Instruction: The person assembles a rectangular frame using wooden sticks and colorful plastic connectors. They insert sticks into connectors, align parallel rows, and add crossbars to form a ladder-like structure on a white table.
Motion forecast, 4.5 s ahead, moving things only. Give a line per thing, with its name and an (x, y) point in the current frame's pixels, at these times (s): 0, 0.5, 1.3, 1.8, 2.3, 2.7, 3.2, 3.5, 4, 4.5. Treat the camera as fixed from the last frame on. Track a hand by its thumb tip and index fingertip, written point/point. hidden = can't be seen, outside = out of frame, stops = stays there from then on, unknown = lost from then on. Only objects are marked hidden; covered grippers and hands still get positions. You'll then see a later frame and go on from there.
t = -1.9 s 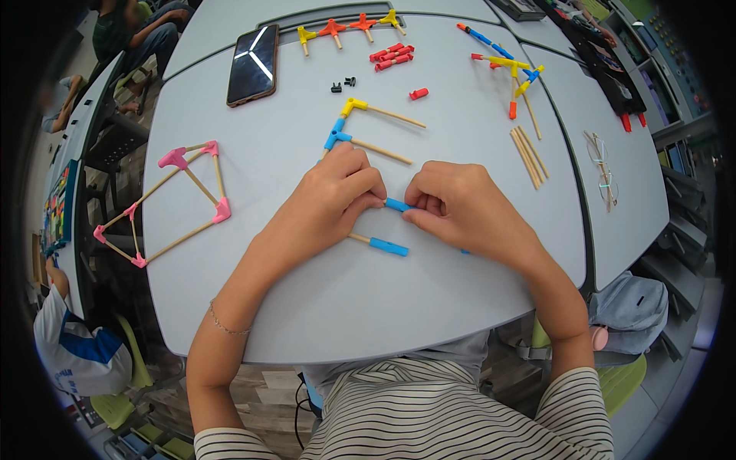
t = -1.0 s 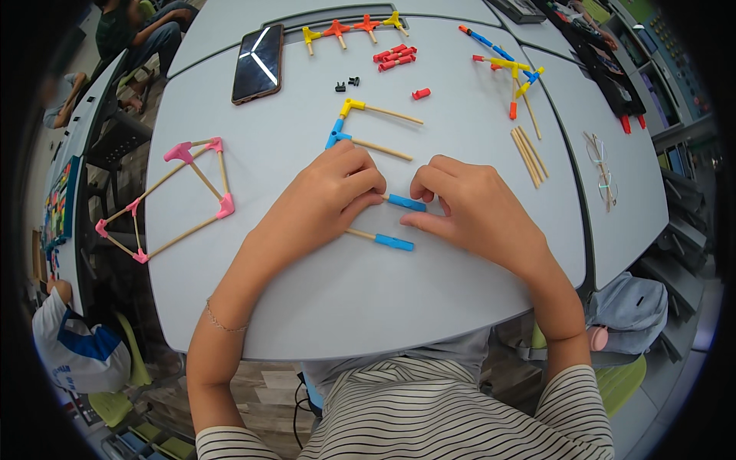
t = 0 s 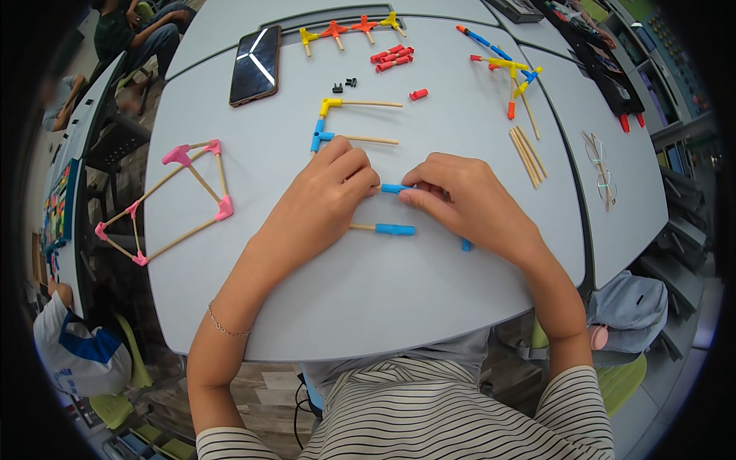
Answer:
comb-shaped stick frame with yellow and blue joints: (339, 162) (338, 162) (340, 164) (342, 164) (342, 163) (338, 158) (344, 161) (339, 162) (340, 154) (342, 143)
blue straight connector: (399, 189) (398, 191) (399, 195) (401, 194) (399, 192) (395, 185) (398, 191) (397, 190) (396, 184) (400, 169)
blue straight connector: (396, 229) (389, 232) (388, 235) (392, 234) (393, 232) (386, 227) (394, 230) (388, 232) (392, 222) (391, 207)
left hand: (368, 192)/(368, 184) (368, 190)/(360, 186) (368, 190)/(359, 186) (372, 189)/(360, 186) (371, 187)/(360, 184) (366, 184)/(357, 181) (370, 187)/(363, 183) (365, 190)/(361, 181) (363, 228)/(359, 212) (366, 210)/(362, 203)
right hand: (409, 200)/(413, 186) (405, 201)/(414, 187) (401, 204)/(417, 189) (401, 195)/(413, 187) (398, 193)/(418, 191) (405, 179)/(419, 179) (393, 189)/(415, 189) (399, 193)/(419, 176) (401, 235)/(415, 218) (395, 212)/(411, 209)

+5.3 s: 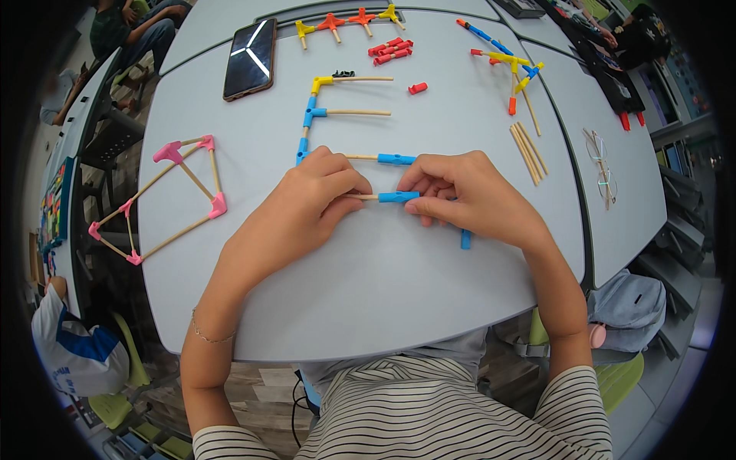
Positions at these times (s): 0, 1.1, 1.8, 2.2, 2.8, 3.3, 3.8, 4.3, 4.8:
comb-shaped stick frame with yellow and blue joints: (336, 136) (339, 144) (340, 156) (340, 155) (332, 158) (332, 154) stops
blue straight connector: (397, 159) (396, 179) (397, 195) (395, 193) (390, 191) (390, 188) (389, 188) (395, 182) (391, 181)
blue straight connector: (398, 197) (381, 219) (381, 234) (384, 232) (380, 234) (376, 230) (375, 229) (388, 221) (388, 223)
left hand: (362, 206)/(361, 195) (351, 204)/(354, 191) (352, 192)/(367, 184) (350, 190)/(365, 182) (359, 186)/(354, 185) (355, 187)/(357, 180) (353, 186)/(359, 177) (305, 151)/(292, 164) (306, 155)/(292, 164)
right hand: (410, 207)/(407, 194) (402, 194)/(410, 169) (392, 202)/(401, 191) (392, 197)/(404, 194) (392, 205)/(412, 194) (389, 198)/(404, 190) (387, 199)/(402, 189) (395, 190)/(404, 178) (387, 185)/(395, 177)

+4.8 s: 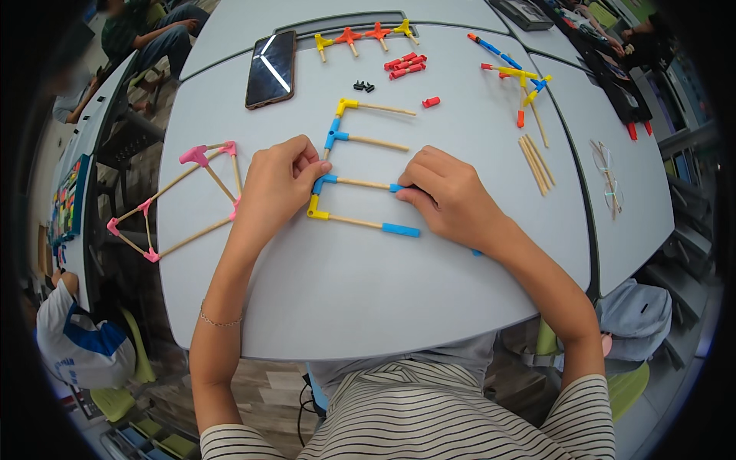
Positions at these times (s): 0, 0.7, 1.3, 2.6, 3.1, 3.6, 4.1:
comb-shaped stick frame with yellow and blue joints: (351, 161) (348, 168) (347, 169) (346, 198) (343, 197) (345, 200) (360, 203)
blue straight connector: (406, 190) (402, 194) (402, 194) (401, 225) (399, 224) (398, 225) (424, 216)
blue straight connector: (401, 230) (397, 234) (397, 234) (398, 265) (396, 264) (396, 265) (432, 255)
blue straight connector: (462, 222) (462, 222) (449, 174) (407, 180) (403, 179) (404, 181) (416, 172)
left hand: (325, 163)/(311, 171) (350, 159)/(344, 148) (370, 188)/(378, 171) (372, 176)/(374, 173) (369, 175)/(373, 172) (345, 148)/(349, 127) (338, 149)/(332, 122)
right hand: (402, 194)/(409, 186) (461, 207)/(489, 204) (447, 165)/(451, 162) (416, 186)/(414, 177) (411, 186)/(411, 174) (441, 166)/(441, 161) (437, 149)/(420, 132)

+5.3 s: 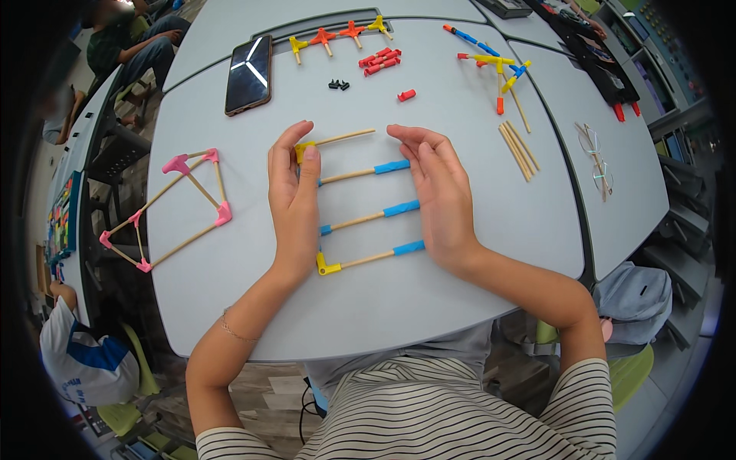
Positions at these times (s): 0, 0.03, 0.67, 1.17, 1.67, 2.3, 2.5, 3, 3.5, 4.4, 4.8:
comb-shaped stick frame with yellow and blue joints: (338, 200) (339, 200) (334, 195) (335, 197) (335, 199) (335, 200) (336, 200) (335, 230) (338, 232) (339, 237) (329, 235)
blue straight connector: (401, 209) (401, 209) (400, 208) (400, 208) (400, 208) (400, 208) (400, 208) (399, 243) (401, 243) (403, 249) (395, 253)
blue straight connector: (409, 247) (409, 247) (409, 246) (409, 246) (409, 246) (409, 246) (409, 246) (405, 282) (408, 282) (410, 288) (399, 294)
blue straight connector: (392, 167) (393, 167) (391, 166) (391, 166) (391, 166) (391, 166) (391, 166) (394, 198) (395, 198) (396, 203) (392, 208)
blue straight connector: (455, 227) (455, 227) (455, 227) (452, 212) (440, 147) (435, 142) (432, 140) (409, 150) (399, 155) (386, 160) (386, 163)
right hand: (424, 144)/(400, 131) (424, 144)/(401, 131) (449, 198)/(460, 187) (466, 209)/(464, 198) (455, 142)/(457, 143) (439, 151)/(438, 138) (435, 152)/(434, 138) (424, 155)/(407, 145) (413, 157)/(399, 146) (403, 162)/(383, 152) (395, 166)/(379, 156)

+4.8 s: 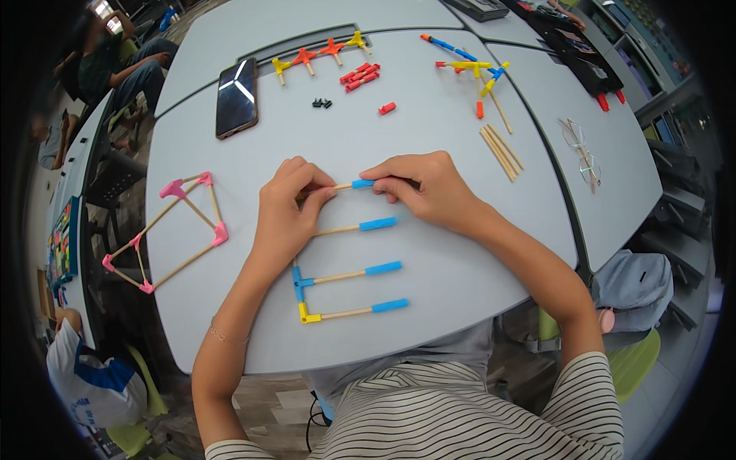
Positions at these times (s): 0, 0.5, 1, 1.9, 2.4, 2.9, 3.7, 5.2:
comb-shaped stick frame with yellow and blue joints: (322, 253) (301, 239) (306, 236) (317, 241) (316, 233) (308, 243) (313, 283) (296, 246)
blue straight connector: (383, 268) (359, 256) (362, 253) (373, 252) (375, 250) (363, 260) (371, 293) (347, 265)
blue straight connector: (390, 306) (365, 293) (368, 292) (380, 288) (377, 289) (369, 298) (382, 328) (350, 303)
blue straight connector: (377, 224) (356, 212) (357, 210) (365, 208) (370, 205) (362, 216) (360, 249) (348, 220)
blue straight connector: (368, 183) (350, 171) (354, 170) (358, 169) (366, 167) (358, 177) (353, 208) (346, 180)
wooden stick: (506, 147) (506, 147) (504, 148) (447, 131) (439, 137) (396, 175) (390, 198) (390, 181)
wooden stick: (500, 152) (500, 152) (500, 152) (500, 152) (500, 152) (500, 152) (500, 152) (414, 206)
left hand: (326, 189)/(325, 188) (308, 180)/(314, 172) (336, 192)/(347, 173) (313, 176)/(314, 139) (387, 248)/(362, 174) (351, 211)/(356, 177) (346, 214)/(350, 202) (343, 231)/(340, 217)
right hand: (381, 182)/(364, 174) (498, 125)/(507, 128) (510, 142)/(513, 142) (452, 133)/(453, 127) (445, 139)/(446, 133) (407, 176)/(404, 170) (389, 204)/(390, 197) (430, 208)/(423, 203)

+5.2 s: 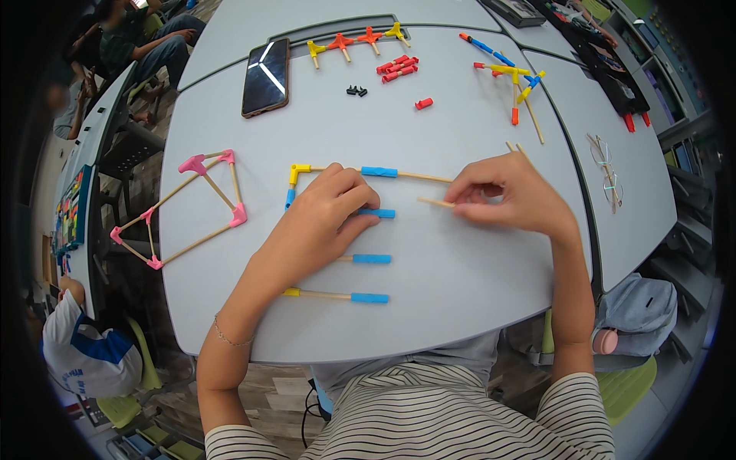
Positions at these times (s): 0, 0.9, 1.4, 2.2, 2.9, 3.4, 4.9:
comb-shaped stick frame with yellow and blue joints: (319, 233) (323, 228) (324, 226) (332, 212) (341, 195) (340, 186) (344, 173)
blue straight connector: (371, 259) (374, 253) (374, 245) (379, 226) (384, 214) (378, 203) (380, 190)
blue straight connector: (369, 298) (373, 293) (377, 286) (383, 268) (386, 256) (380, 249) (384, 231)
blue straight connector: (377, 213) (379, 207) (374, 199) (376, 183) (382, 170) (379, 161) (379, 149)
blue straight connector: (378, 171) (378, 166) (369, 159) (370, 145) (379, 132) (378, 125) (377, 115)
wooden stick: (425, 177) (425, 170) (419, 159) (417, 142) (427, 130) (425, 126) (422, 117)
wooden stick: (447, 206) (423, 210) (423, 197) (426, 178) (430, 166) (430, 160) (426, 148)
wooden stick: (511, 148) (511, 148) (484, 174) (437, 219) (430, 211) (426, 201) (427, 187)
wooden stick: (522, 152) (522, 152) (522, 152) (522, 152) (522, 152) (522, 152) (430, 230)
left hand: (370, 223)/(368, 209) (368, 212)/(369, 202) (363, 207)/(362, 196) (380, 235)/(376, 221) (383, 221)/(380, 209) (376, 209)/(374, 199) (386, 238)/(385, 226)
right hand: (462, 209)/(455, 203) (420, 212)/(431, 209) (455, 173)/(470, 170) (452, 227)/(457, 218) (439, 218)/(439, 211) (425, 207)/(431, 199) (429, 234)/(429, 227)

